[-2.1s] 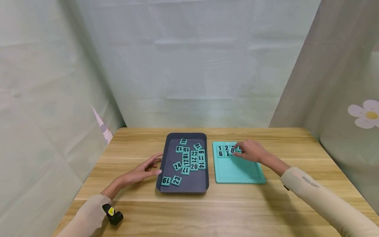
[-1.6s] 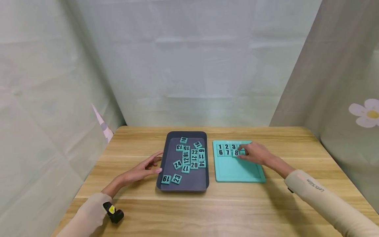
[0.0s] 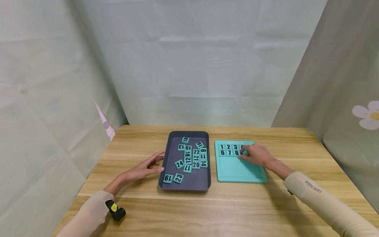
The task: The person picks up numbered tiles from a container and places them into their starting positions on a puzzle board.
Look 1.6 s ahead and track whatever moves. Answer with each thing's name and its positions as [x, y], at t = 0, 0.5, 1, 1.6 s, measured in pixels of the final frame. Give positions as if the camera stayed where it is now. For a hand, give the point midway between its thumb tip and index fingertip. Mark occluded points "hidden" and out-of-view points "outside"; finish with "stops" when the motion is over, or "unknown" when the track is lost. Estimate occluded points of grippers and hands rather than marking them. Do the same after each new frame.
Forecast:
right hand: [234, 156] [228, 153] [217, 152] [205, 152]

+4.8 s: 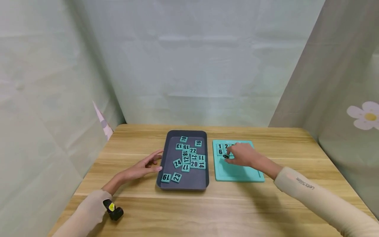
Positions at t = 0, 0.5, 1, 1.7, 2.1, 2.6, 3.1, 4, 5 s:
teal number 9 tile: [226, 156] [231, 164] [230, 164] [231, 164] [238, 161] [244, 155] [242, 153] [241, 152] hidden
right hand: [221, 159] [226, 168] [225, 162] [226, 166] [234, 163] [240, 157] [239, 155] [233, 151] [197, 152]

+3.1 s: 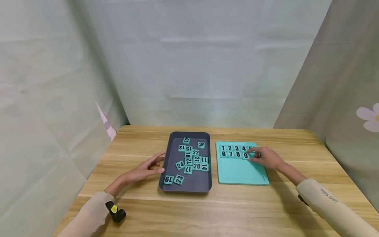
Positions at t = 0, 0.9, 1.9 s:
right hand: [242, 157] [237, 153] [200, 154]

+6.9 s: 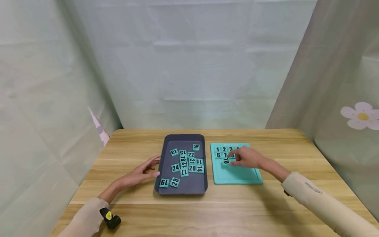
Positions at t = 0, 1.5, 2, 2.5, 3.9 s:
teal number 10 tile: [227, 161] [238, 164] [248, 156] [247, 155] hidden
right hand: [223, 162] [235, 166] [244, 158] [243, 156] [202, 154]

